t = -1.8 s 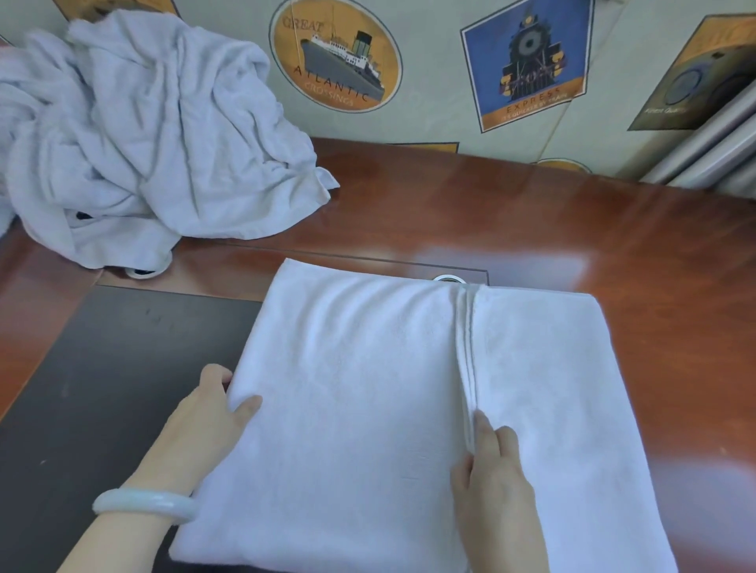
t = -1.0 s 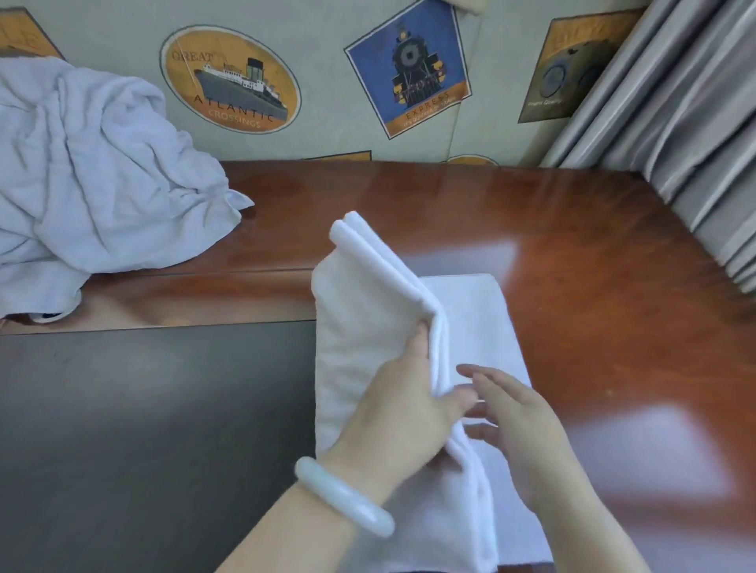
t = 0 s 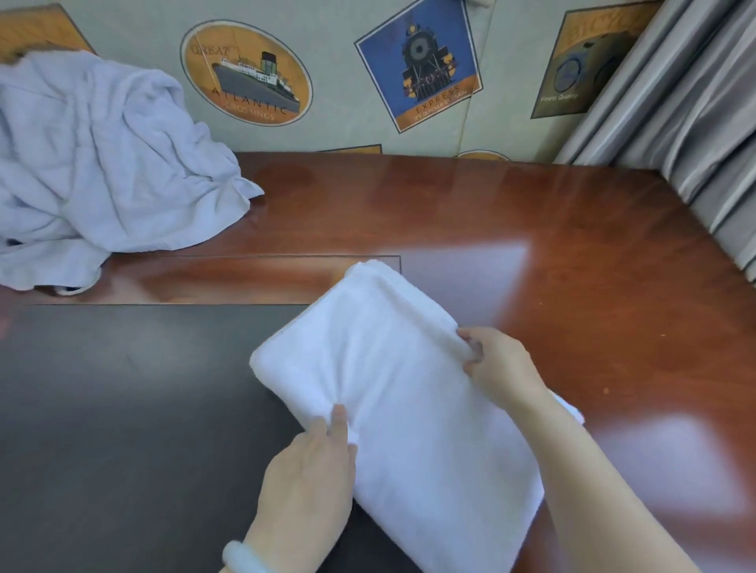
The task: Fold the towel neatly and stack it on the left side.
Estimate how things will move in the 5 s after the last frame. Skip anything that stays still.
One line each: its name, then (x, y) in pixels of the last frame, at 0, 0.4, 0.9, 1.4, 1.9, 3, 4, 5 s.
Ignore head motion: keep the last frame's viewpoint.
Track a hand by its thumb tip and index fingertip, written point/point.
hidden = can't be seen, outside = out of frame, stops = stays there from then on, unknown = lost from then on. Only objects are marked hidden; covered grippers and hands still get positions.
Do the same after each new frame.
white towel: (413, 413) (378, 462) (385, 459) (379, 449) (325, 428) (305, 415) (305, 415) (314, 404)
left hand: (355, 436)/(345, 388) (279, 431)/(281, 394) (259, 387)/(234, 385) (244, 358)/(245, 353) (183, 342)/(194, 332) (366, 414)/(379, 364) (320, 443)/(318, 386) (130, 474)/(132, 477)
right hand: (477, 365)/(457, 329) (428, 366)/(416, 342) (471, 355)/(483, 354) (470, 327)/(462, 319) (435, 324)/(429, 311) (466, 446)/(454, 456) (371, 419)/(377, 367) (187, 370)/(185, 332)

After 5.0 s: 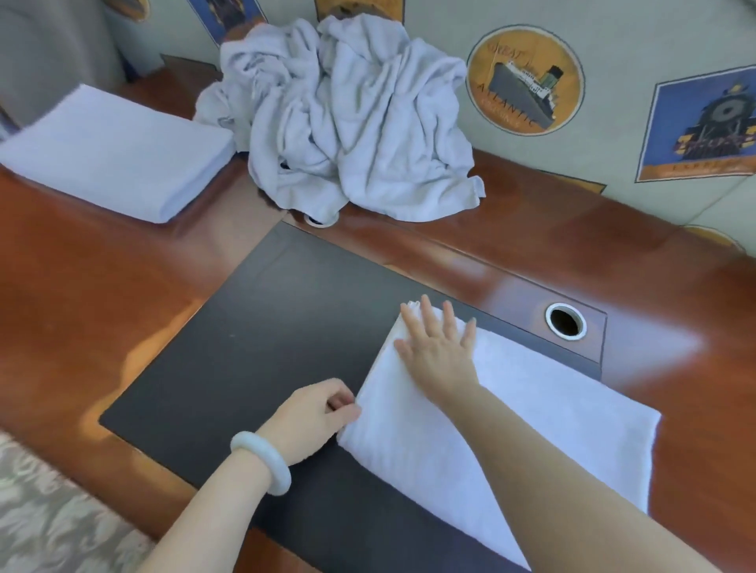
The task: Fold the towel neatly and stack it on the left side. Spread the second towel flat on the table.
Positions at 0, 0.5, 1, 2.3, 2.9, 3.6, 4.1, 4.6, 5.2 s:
white towel: (496, 419) (496, 415) (500, 423) (481, 439) (484, 437) (179, 211) (148, 157) (142, 150) (142, 150)
left hand: (356, 406)/(357, 410) (354, 433)/(351, 415) (343, 405)/(338, 396) (393, 354)/(373, 320) (407, 390)/(377, 362) (61, 134)/(62, 138) (27, 102)/(32, 95) (132, 121)/(146, 113) (299, 126)/(298, 100)
right hand: (401, 337)/(405, 303) (403, 336)/(408, 308) (409, 332)/(416, 298) (628, 494)/(656, 476) (608, 474)/(615, 461) (220, 170)/(235, 159) (181, 145)/(192, 154) (182, 163)/(197, 172) (350, 150)/(355, 158)

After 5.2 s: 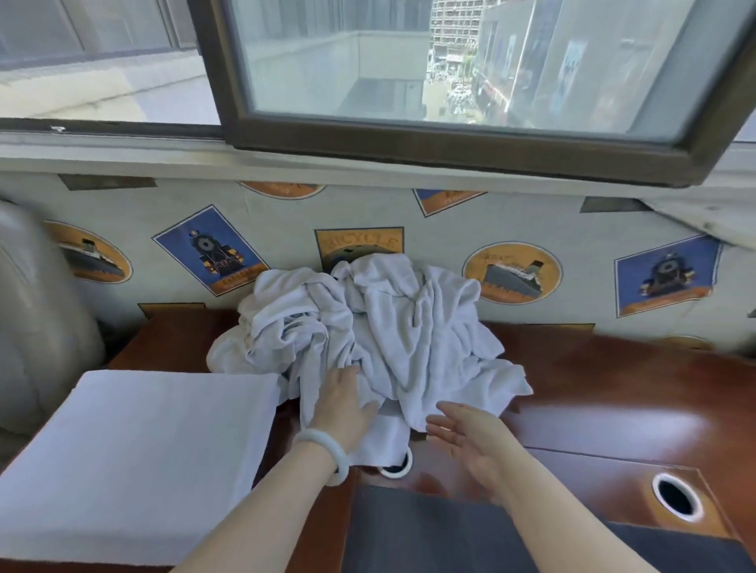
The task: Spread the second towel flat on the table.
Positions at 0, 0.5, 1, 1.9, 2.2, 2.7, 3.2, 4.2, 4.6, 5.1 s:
white towel: (425, 343) (443, 352) (520, 390) (668, 534) (705, 531) outside outside (630, 565) (621, 551) outside
left hand: (374, 396)/(357, 364) (438, 350)/(444, 350) (528, 481)/(520, 474) outside outside outside outside outside outside outside
right hand: (438, 409)/(437, 410) (492, 382)/(481, 386) (651, 435)/(632, 426) outside outside outside outside outside outside outside

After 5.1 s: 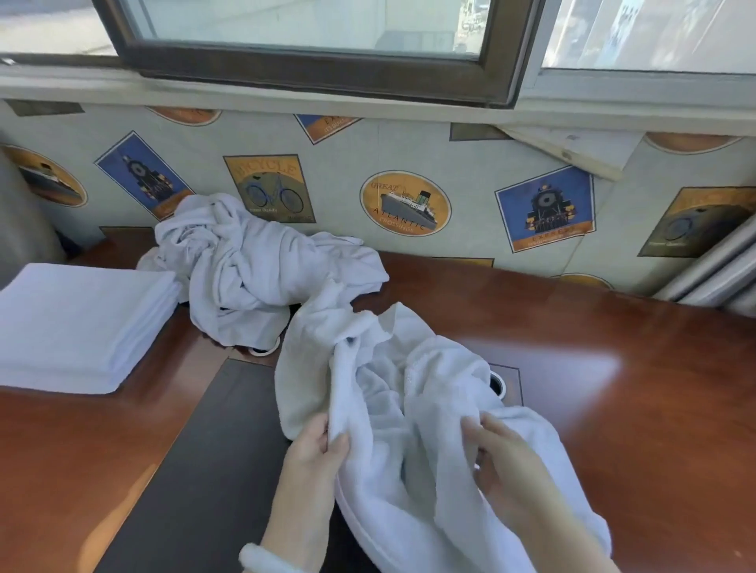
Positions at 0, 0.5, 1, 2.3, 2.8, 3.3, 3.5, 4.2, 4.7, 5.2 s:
white towel: (413, 431) (424, 454) (444, 445) (460, 500) (460, 514) (457, 494) (483, 471) (516, 436) (608, 503) (525, 520)
left hand: (349, 444)/(361, 428) (376, 462)/(382, 468) (404, 429)/(422, 423) (453, 429)/(456, 404) (456, 446)/(458, 425) (468, 408)/(483, 410) (480, 381)/(508, 384) (432, 378)/(447, 377) (427, 346)/(414, 366) (418, 473)/(394, 487)
right hand: (454, 429)/(454, 436) (447, 520)/(431, 502) (536, 439)/(529, 434) (463, 430)/(458, 429) (454, 447)/(455, 427) (495, 381)/(500, 376) (533, 309)/(542, 304) outside outside outside

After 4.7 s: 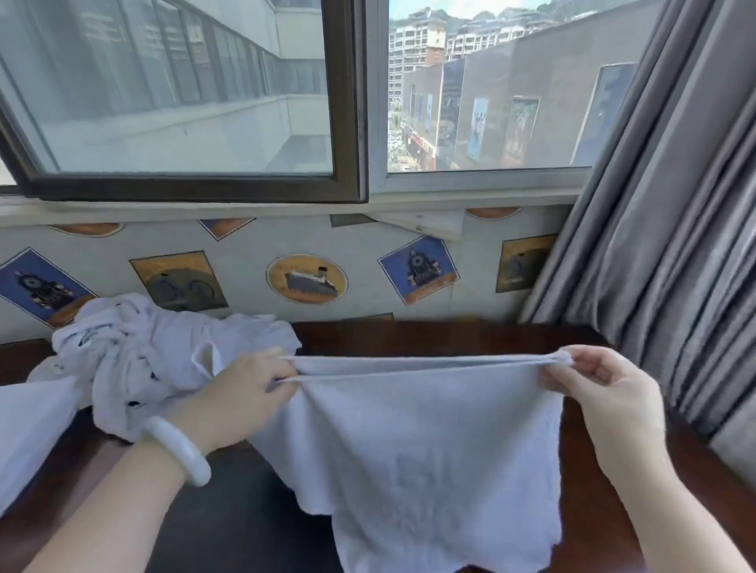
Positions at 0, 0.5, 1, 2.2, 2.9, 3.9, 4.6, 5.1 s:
white towel: (425, 455) (396, 501) (391, 492) (376, 485) (379, 543) (378, 553) (343, 563) outside
left hand: (296, 377)/(290, 395) (313, 490)/(291, 504) (305, 508)/(300, 503) outside outside outside outside outside
right hand: (548, 368)/(557, 357) (554, 466)/(552, 454) (564, 497)/(555, 484) outside outside outside outside outside

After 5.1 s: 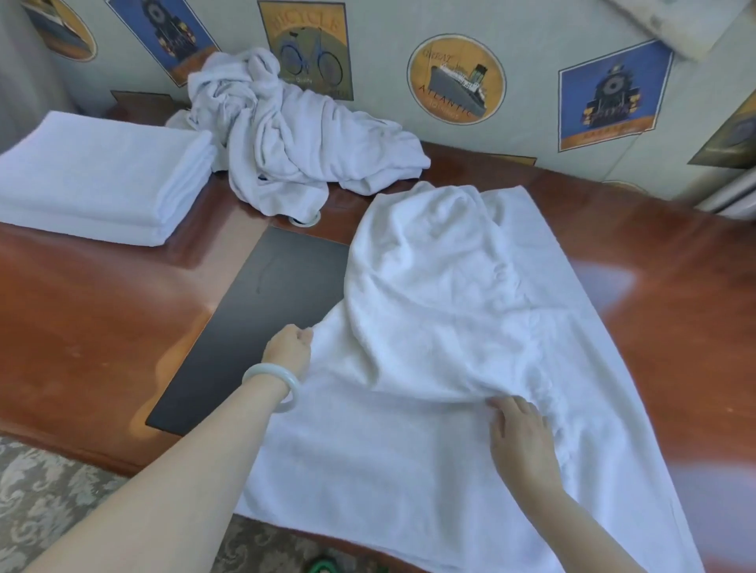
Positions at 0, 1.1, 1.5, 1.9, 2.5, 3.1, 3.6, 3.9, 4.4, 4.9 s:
white towel: (455, 384) (474, 337) (468, 344) (487, 349) (493, 337) (496, 266) (488, 285) (502, 274) (505, 265) (491, 254)
left hand: (304, 329)/(302, 348) (379, 315)/(373, 325) (351, 310)/(340, 316) (341, 306)/(331, 316) (362, 309)/(370, 309) (415, 203)/(415, 208) (377, 238)/(379, 235) (429, 211)/(446, 208) (421, 196)/(415, 200) (416, 198)/(416, 206)
right hand: (504, 421)/(492, 404) (582, 358)/(597, 362) (592, 354)/(605, 351) (672, 393)/(680, 391) (551, 316)/(535, 318) (535, 237)/(540, 258) (527, 260)/(531, 268) (513, 239)/(517, 243) (671, 192)/(659, 211) (511, 201)/(493, 193)

